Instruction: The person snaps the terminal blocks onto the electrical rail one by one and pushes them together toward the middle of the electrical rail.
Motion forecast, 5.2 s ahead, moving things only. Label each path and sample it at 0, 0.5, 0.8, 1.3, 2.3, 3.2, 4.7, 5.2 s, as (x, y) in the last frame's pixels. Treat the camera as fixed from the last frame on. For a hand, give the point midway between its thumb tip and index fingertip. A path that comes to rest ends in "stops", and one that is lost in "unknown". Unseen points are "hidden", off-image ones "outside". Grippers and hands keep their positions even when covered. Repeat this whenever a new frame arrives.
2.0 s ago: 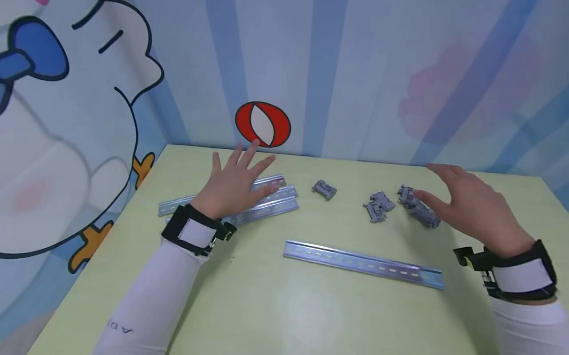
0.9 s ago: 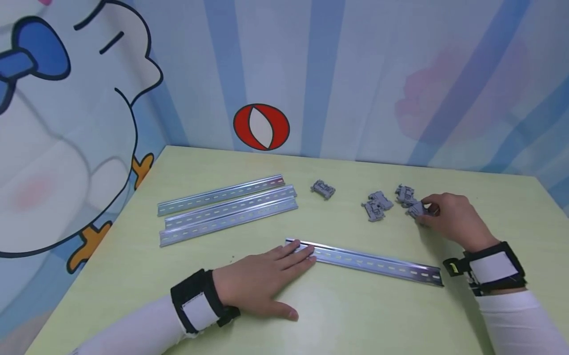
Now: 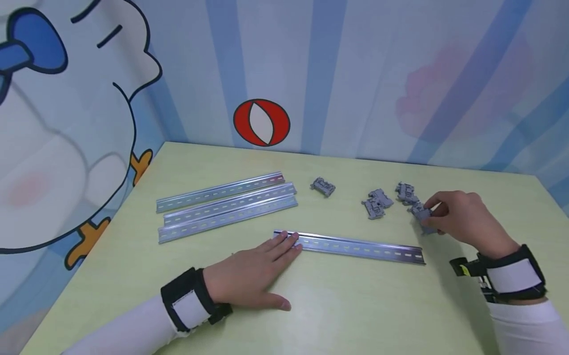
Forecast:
gray terminal block: (429, 222) (427, 247) (424, 252) (421, 253) (420, 252) (397, 247) (342, 243) (338, 243)
right hand: (412, 214) (410, 236) (409, 242) (407, 244) (403, 242) (387, 236) (335, 231) (331, 230)

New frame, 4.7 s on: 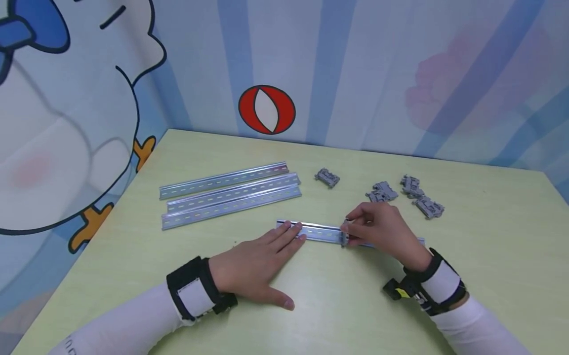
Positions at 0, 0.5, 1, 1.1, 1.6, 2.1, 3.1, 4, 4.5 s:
gray terminal block: (429, 206) (429, 206) (429, 206) (429, 206) (429, 206) (425, 204) (433, 229) (425, 243) (422, 243)
right hand: (339, 223) (335, 222) (371, 198) (386, 192) (416, 200) (415, 205) (420, 222) (412, 236) (409, 235)

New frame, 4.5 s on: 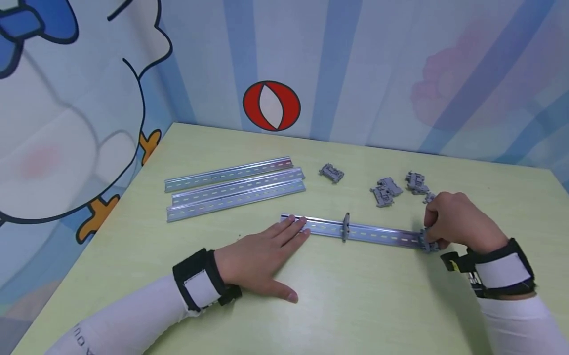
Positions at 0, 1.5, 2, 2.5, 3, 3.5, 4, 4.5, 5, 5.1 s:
gray terminal block: (428, 240) (418, 237) (400, 235) (381, 233) (373, 232) (358, 229) (350, 226) stops
right hand: (413, 232) (406, 224) (390, 224) (375, 223) (364, 222) (353, 219) (348, 219) (349, 215) (411, 188) (420, 191)

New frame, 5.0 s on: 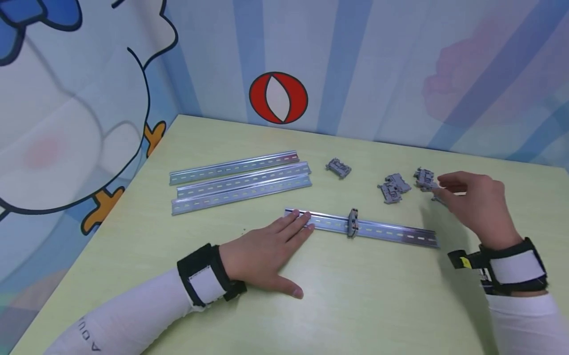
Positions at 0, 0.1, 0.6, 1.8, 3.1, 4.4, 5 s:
gray terminal block: (439, 199) (439, 199) (445, 202) (451, 230) (439, 239) (437, 237) (414, 234)
right hand: (421, 186) (430, 188) (432, 204) (430, 222) (420, 228) (426, 226) (404, 226)

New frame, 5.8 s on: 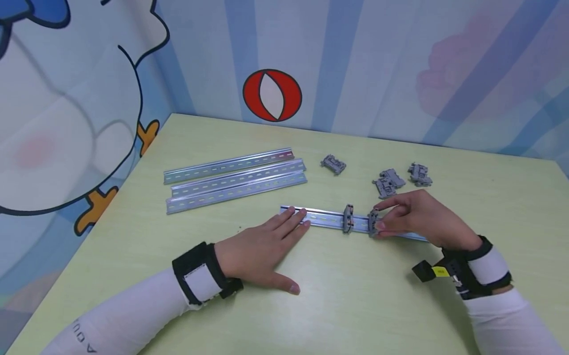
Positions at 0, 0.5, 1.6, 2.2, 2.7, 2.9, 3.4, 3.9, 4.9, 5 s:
slotted metal rail: hidden hidden (352, 214) (339, 207) (341, 200) stops
slotted metal rail: (237, 193) (237, 193) (237, 193) (237, 193) (237, 193) (237, 193) (237, 194) (238, 194) (240, 179) (251, 177)
gray terminal block: (346, 219) (346, 219) (338, 208) (329, 197) hidden hidden hidden hidden (331, 198) (331, 198)
gray terminal block: (349, 219) (349, 219) (342, 208) (333, 197) hidden hidden hidden hidden (335, 199) (335, 199)
gray terminal block: (373, 224) (358, 220) (345, 209) (336, 199) hidden hidden hidden hidden (338, 199) (338, 199)
right hand: (369, 214) (355, 213) (381, 215) (368, 202) (315, 189) (300, 185) (291, 176) (291, 172) (301, 168) (310, 172)

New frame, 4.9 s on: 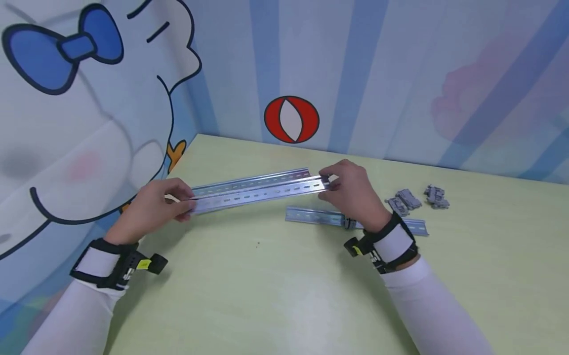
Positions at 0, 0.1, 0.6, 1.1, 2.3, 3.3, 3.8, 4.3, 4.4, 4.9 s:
slotted metal rail: (260, 194) (270, 193) (345, 232) (356, 252) (362, 255) (360, 253) (360, 253) (360, 252) (360, 252) hidden
gray terminal block: (435, 194) (435, 194) (435, 194) (435, 194) (442, 200) (448, 209) (444, 247) (437, 260) stops
left hand: (204, 202) (211, 201) (276, 228) (292, 243) (307, 259) (315, 267) unknown
right hand: (317, 186) (326, 190) (405, 239) (416, 261) (425, 202) (436, 204) (425, 237) (422, 253) (420, 252) (415, 250)

